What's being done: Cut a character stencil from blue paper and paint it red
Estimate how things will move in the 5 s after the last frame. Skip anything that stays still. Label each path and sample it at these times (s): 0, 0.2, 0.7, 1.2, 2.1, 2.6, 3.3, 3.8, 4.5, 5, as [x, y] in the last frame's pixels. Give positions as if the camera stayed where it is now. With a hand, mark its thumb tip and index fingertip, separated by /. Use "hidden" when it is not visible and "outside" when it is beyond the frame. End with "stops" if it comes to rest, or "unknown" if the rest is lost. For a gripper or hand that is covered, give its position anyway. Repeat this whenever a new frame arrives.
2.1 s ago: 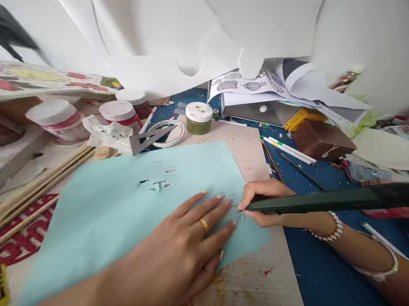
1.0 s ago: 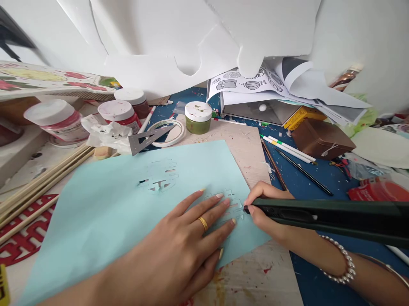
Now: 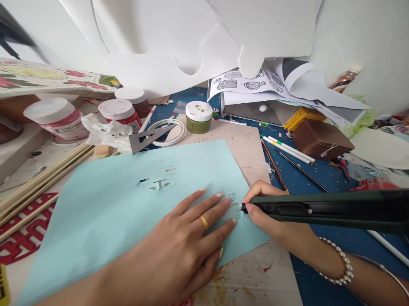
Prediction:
dark green utility knife: [326, 208] [324, 204] [324, 200] [327, 198] [326, 205] [326, 205] [322, 200] [324, 199] [325, 205] [325, 201]
left hand: [222, 246]/[238, 226] [222, 248]/[239, 231] [222, 248]/[238, 229] [222, 247]/[237, 230] [221, 249]/[237, 230] [220, 248]/[237, 229] [224, 258]/[238, 245] [217, 252]/[237, 237] [214, 211]/[221, 191] [207, 207]/[217, 202]
right hand: [249, 207]/[249, 210] [248, 206]/[246, 208] [248, 205]/[244, 208] [249, 197]/[246, 199] [248, 197]/[246, 199] [248, 196]/[247, 199] [247, 201]/[244, 203] [245, 199]/[243, 201] [245, 203]/[242, 204] [244, 200]/[241, 200]

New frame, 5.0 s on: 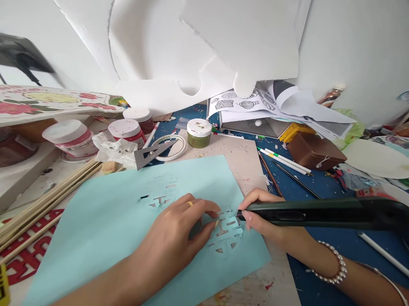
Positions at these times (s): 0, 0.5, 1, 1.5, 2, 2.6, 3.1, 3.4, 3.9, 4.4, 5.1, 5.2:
dark green utility knife: [320, 213] [325, 189] [301, 189] [314, 191] [312, 190] [311, 190] [294, 205] [296, 207] [299, 209] [296, 207] [305, 207] [305, 207]
left hand: [208, 221]/[218, 216] [213, 229]/[225, 226] [211, 225]/[221, 221] [212, 221]/[221, 222] [210, 221]/[219, 224] [208, 217]/[214, 225] [210, 220]/[215, 227] [217, 232]/[215, 225] [218, 238]/[219, 230] [221, 247]/[223, 237] [229, 247]/[225, 235] [229, 248]/[225, 236]
right hand: [244, 213]/[242, 214] [269, 185]/[253, 194] [274, 184]/[252, 199] [281, 185]/[260, 197] [280, 186]/[264, 202] [281, 188]/[265, 202] [267, 207]/[251, 229] [269, 208]/[249, 230] [275, 208]/[251, 231] [270, 207]/[255, 234] [279, 211]/[260, 240] [279, 210]/[259, 239]

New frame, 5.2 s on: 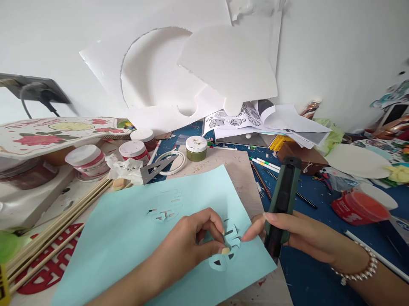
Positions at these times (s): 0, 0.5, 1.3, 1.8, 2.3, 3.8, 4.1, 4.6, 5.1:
dark green utility knife: [282, 207] [281, 208] [278, 208] [282, 214] [281, 207] [276, 207] [274, 209] [281, 187] [296, 209]
left hand: [226, 249]/[222, 239] [228, 247]/[220, 241] [230, 247]/[221, 240] [232, 256]/[222, 240] [231, 255]/[224, 237] [222, 236]/[225, 230] [221, 237]/[223, 233] [222, 286]/[232, 233] [225, 278]/[233, 225]
right hand: [262, 211]/[249, 238] [260, 215]/[245, 238] [260, 209]/[246, 241] [264, 221]/[251, 254] [264, 210]/[244, 233] [260, 210]/[242, 233] [260, 215]/[238, 236] [256, 200]/[243, 215] [240, 198]/[234, 195]

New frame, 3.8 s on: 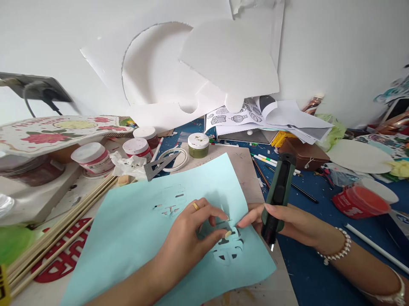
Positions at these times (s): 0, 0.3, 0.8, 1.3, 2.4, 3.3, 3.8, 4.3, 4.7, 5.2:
dark green utility knife: [277, 200] [276, 202] [283, 181] [297, 202] [291, 190] [291, 191] [290, 190] [282, 187] [278, 185] [276, 185]
left hand: [225, 228]/[227, 223] [224, 229]/[226, 225] [226, 274]/[235, 226] [228, 267]/[236, 218] unknown
right hand: [262, 203]/[244, 225] [262, 207]/[241, 228] [258, 193]/[245, 209] [242, 192]/[236, 189] [241, 197]/[240, 198] [242, 197]/[241, 199] [242, 197]/[241, 198] [236, 202]/[233, 199] [236, 206]/[231, 204] [235, 207]/[231, 206]

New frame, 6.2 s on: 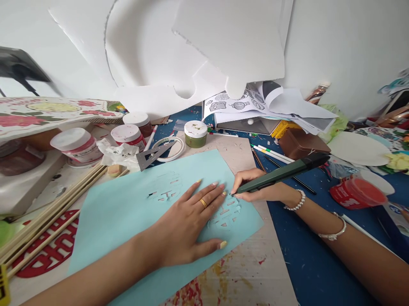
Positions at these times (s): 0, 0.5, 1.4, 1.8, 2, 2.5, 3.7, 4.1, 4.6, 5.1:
dark green utility knife: [281, 173] [281, 171] [282, 173] [282, 173] [282, 172] [286, 168] [290, 176] stops
right hand: [238, 196]/[234, 196] [239, 195]/[236, 194] [239, 196]/[234, 196] [241, 196]/[236, 195] [241, 195]/[236, 196] [238, 185]/[234, 181] [240, 189]/[239, 190] stops

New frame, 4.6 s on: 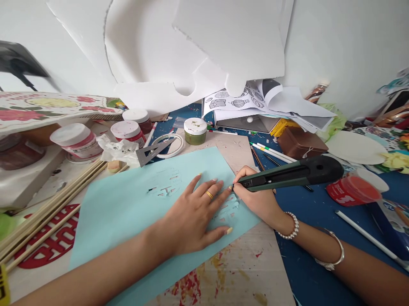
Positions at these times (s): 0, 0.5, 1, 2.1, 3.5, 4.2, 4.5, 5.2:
dark green utility knife: [288, 175] [288, 174] [286, 172] [286, 177] [280, 169] [276, 175] [277, 174] [281, 174]
left hand: [231, 231]/[232, 194] [231, 230]/[232, 193] [230, 229]/[232, 193] [227, 228]/[231, 199] [228, 226]/[230, 205] [227, 226]/[228, 209] stops
right hand: [238, 186]/[237, 186] [238, 186]/[237, 187] [238, 186]/[238, 187] [237, 192]/[233, 191] [230, 180]/[228, 180] [227, 186]/[225, 184] [228, 184]/[225, 183] [231, 184]/[228, 182]

